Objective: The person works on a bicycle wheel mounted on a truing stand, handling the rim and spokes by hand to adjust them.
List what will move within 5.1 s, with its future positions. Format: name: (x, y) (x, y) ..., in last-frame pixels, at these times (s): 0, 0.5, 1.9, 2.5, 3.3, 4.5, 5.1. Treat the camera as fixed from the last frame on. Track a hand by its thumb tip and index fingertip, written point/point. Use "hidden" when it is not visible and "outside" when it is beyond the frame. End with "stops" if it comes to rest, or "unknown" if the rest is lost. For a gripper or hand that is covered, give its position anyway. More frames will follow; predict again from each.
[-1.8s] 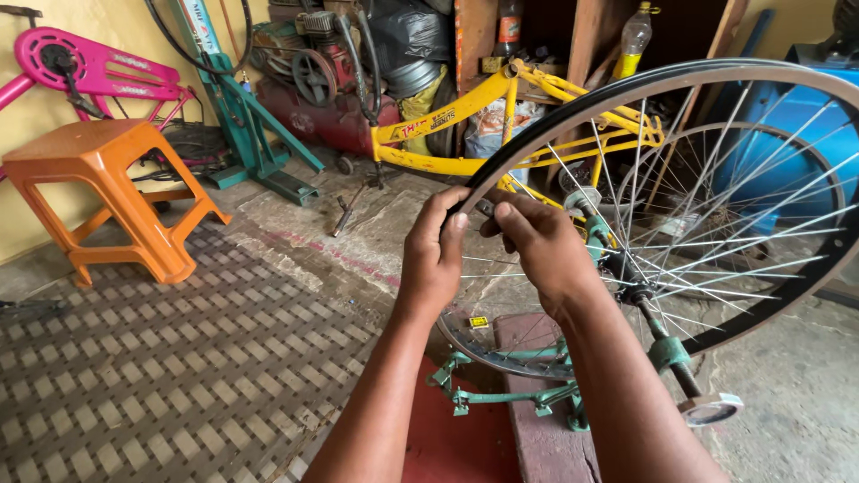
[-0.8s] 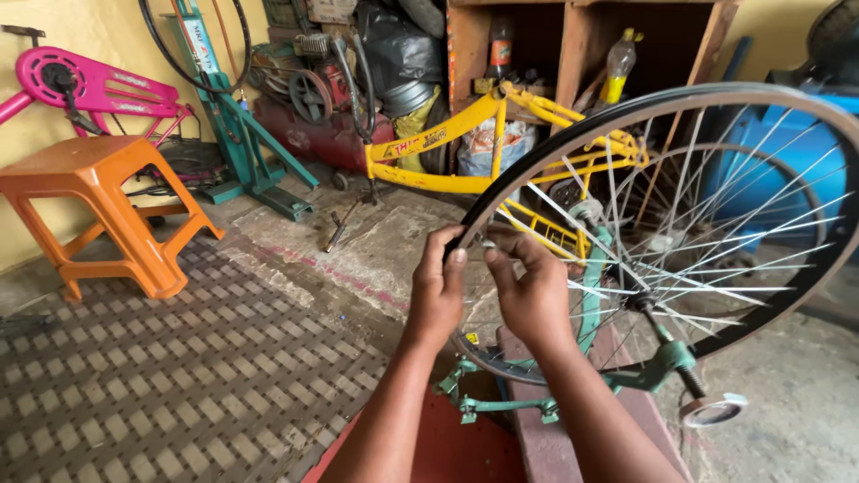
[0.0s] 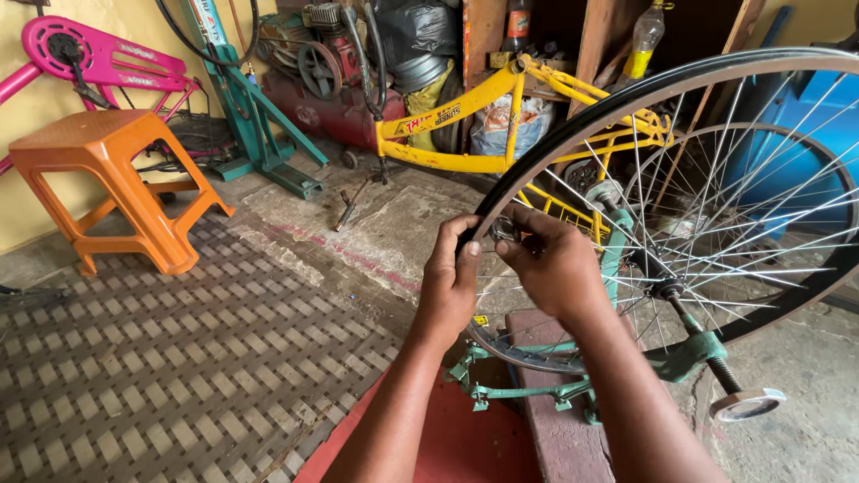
left hand: (476, 244)/(480, 223) (469, 243)/(474, 220) (475, 248)/(473, 224) (477, 249)/(473, 224) (471, 247)/(462, 223) (475, 244)/(464, 221) (477, 249)/(472, 225)
right hand: (499, 247)/(509, 212) (494, 251)/(508, 210) (497, 247)/(499, 212) (506, 245)/(502, 230) (503, 245)/(497, 232) (502, 245)/(507, 236) (490, 241)/(497, 223)

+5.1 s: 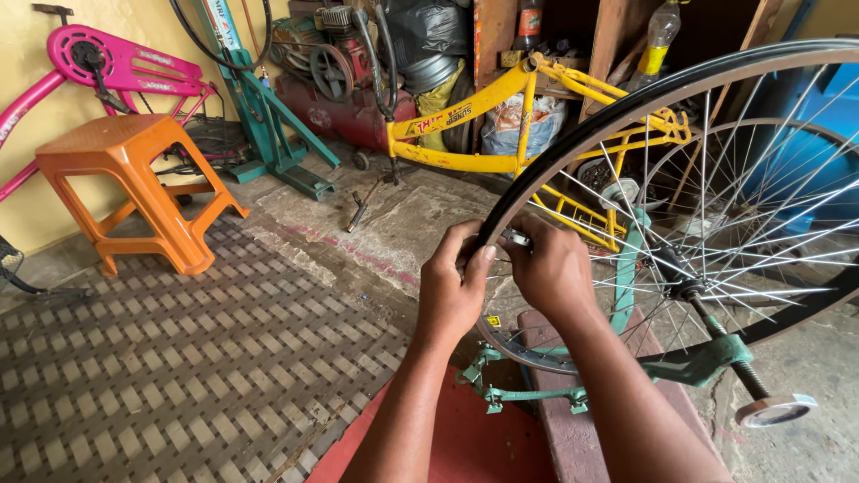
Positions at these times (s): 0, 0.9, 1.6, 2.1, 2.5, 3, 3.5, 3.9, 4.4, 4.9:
left hand: (491, 249)/(486, 224) (493, 249)/(491, 226) (485, 253)/(484, 232) (486, 255)/(483, 229) (490, 254)/(486, 231) (491, 254)/(488, 230) (489, 253)/(487, 232) (485, 266)/(480, 245) (485, 255)/(491, 220) (486, 255)/(490, 218)
right hand: (505, 241)/(511, 223) (512, 239)/(533, 233) (521, 236)/(513, 222) (506, 258)/(514, 217) (501, 251)/(511, 250) (508, 245)/(508, 219) (518, 228)/(516, 217) (531, 249)/(535, 238) (517, 253)/(524, 236) (517, 256)/(534, 230)

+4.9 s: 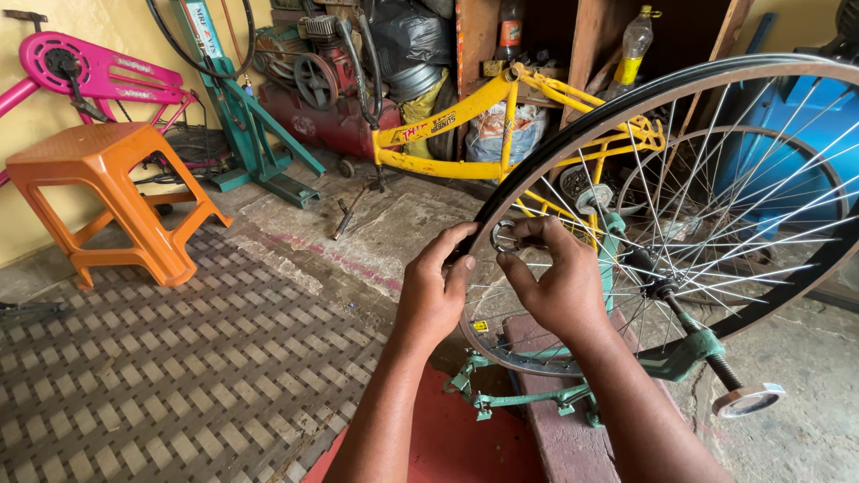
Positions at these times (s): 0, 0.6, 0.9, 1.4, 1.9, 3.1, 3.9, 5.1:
left hand: (473, 259)/(476, 223) (472, 259)/(468, 225) (471, 258)/(466, 227) (472, 255)/(466, 224) (472, 258)/(468, 227) (479, 253)/(474, 239) (484, 261)/(477, 255) (479, 267)/(475, 255)
right hand: (502, 260)/(519, 234) (488, 264)/(513, 230) (502, 258)/(525, 238) (500, 262)/(514, 217) (499, 253)/(511, 218) (504, 241)/(522, 222) (510, 257)/(510, 223) (504, 261)/(504, 230)

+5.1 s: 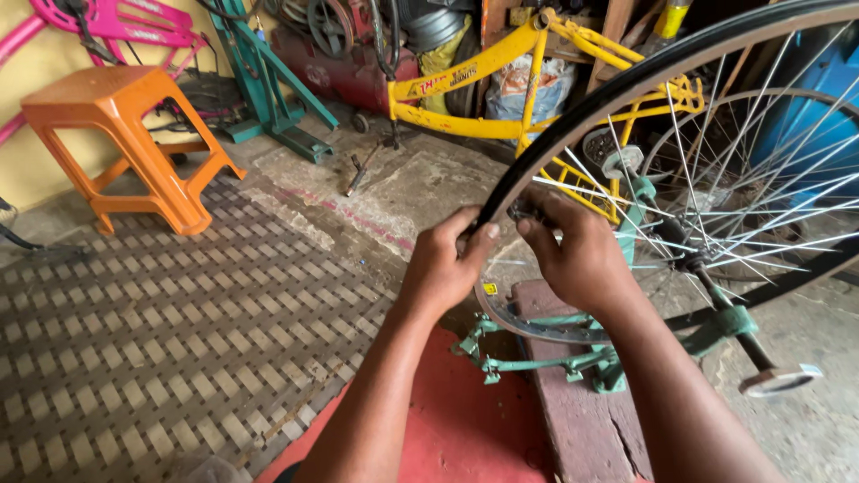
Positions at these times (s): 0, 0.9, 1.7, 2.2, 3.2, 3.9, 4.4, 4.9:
round metal spoke wrench: (521, 213) (519, 207) (526, 200) (539, 184) (537, 190) (535, 184) (534, 199) (532, 193)
left hand: (495, 227)/(491, 215) (498, 219)/(496, 207) (484, 215)/(499, 168) (486, 215)/(504, 170) (490, 219)/(507, 173) (488, 212)/(493, 171) (493, 218)/(494, 182) (495, 213)/(497, 183)
right hand: (523, 222)/(525, 189) (520, 211)/(519, 183) (546, 196)/(547, 196) (539, 205)/(546, 195) (527, 200)/(543, 159) (534, 198)/(541, 187) (521, 197)/(534, 165) (525, 205)/(547, 184)

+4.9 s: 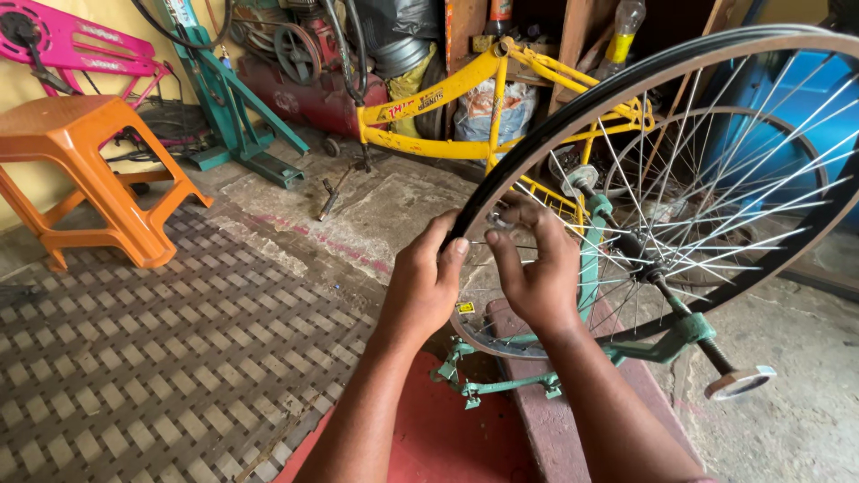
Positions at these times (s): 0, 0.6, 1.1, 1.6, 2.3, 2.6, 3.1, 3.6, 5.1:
black-rimmed spoked bicycle wheel: (651, 217) (651, 219) (653, 221) (654, 217) (655, 219) (660, 222) (657, 218) (673, 221) (664, 212)
round metal spoke wrench: (498, 221) (494, 222) (504, 220) (499, 213) (503, 217) (505, 221) (501, 211) (503, 226) (508, 199)
left hand: (463, 241)/(464, 213) (461, 240)/(464, 211) (464, 241)/(461, 212) (462, 233)/(461, 204) (463, 235)/(463, 207) (468, 237)/(469, 210) (464, 235)/(463, 206) (374, 334)/(374, 318) (487, 214)/(487, 189)
right hand: (492, 233)/(511, 212) (476, 238)/(501, 191) (490, 233)/(508, 206) (486, 228)/(508, 191) (488, 227)/(522, 207) (495, 219)/(505, 187) (491, 227)/(505, 219) (487, 239)/(500, 207) (498, 217)/(509, 221)

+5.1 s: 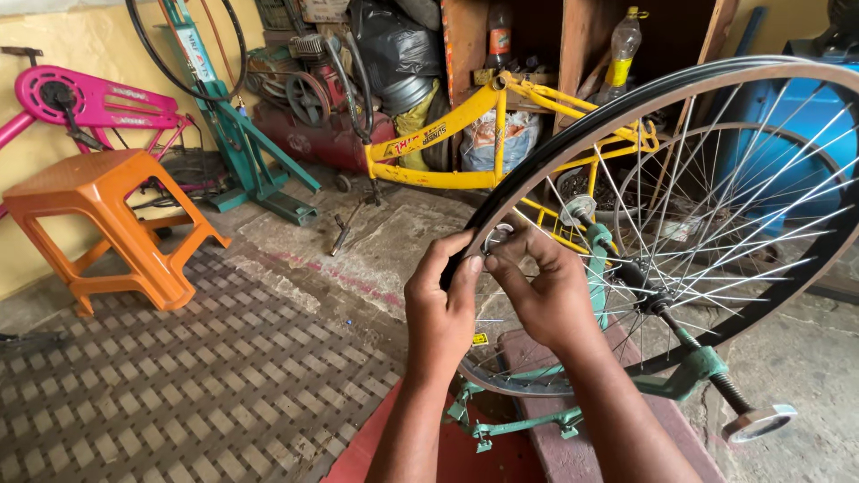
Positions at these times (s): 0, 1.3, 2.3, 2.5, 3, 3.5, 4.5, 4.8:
round metal spoke wrench: (498, 240) (498, 247) (499, 242) (493, 249) (500, 245) (498, 247) (497, 246) (511, 258)
left hand: (476, 257)/(475, 233) (471, 258)/(472, 234) (467, 266)/(471, 231) (463, 267)/(465, 233) (466, 273)/(468, 234) (465, 274)/(470, 234) (461, 273)/(466, 233) (471, 278)/(476, 237)
right hand: (489, 259)/(500, 262) (486, 260)/(497, 216) (504, 249)/(511, 244) (502, 258)/(508, 244) (504, 260)/(515, 255) (503, 263)/(509, 254) (497, 265)/(502, 253) (499, 254)/(530, 246)

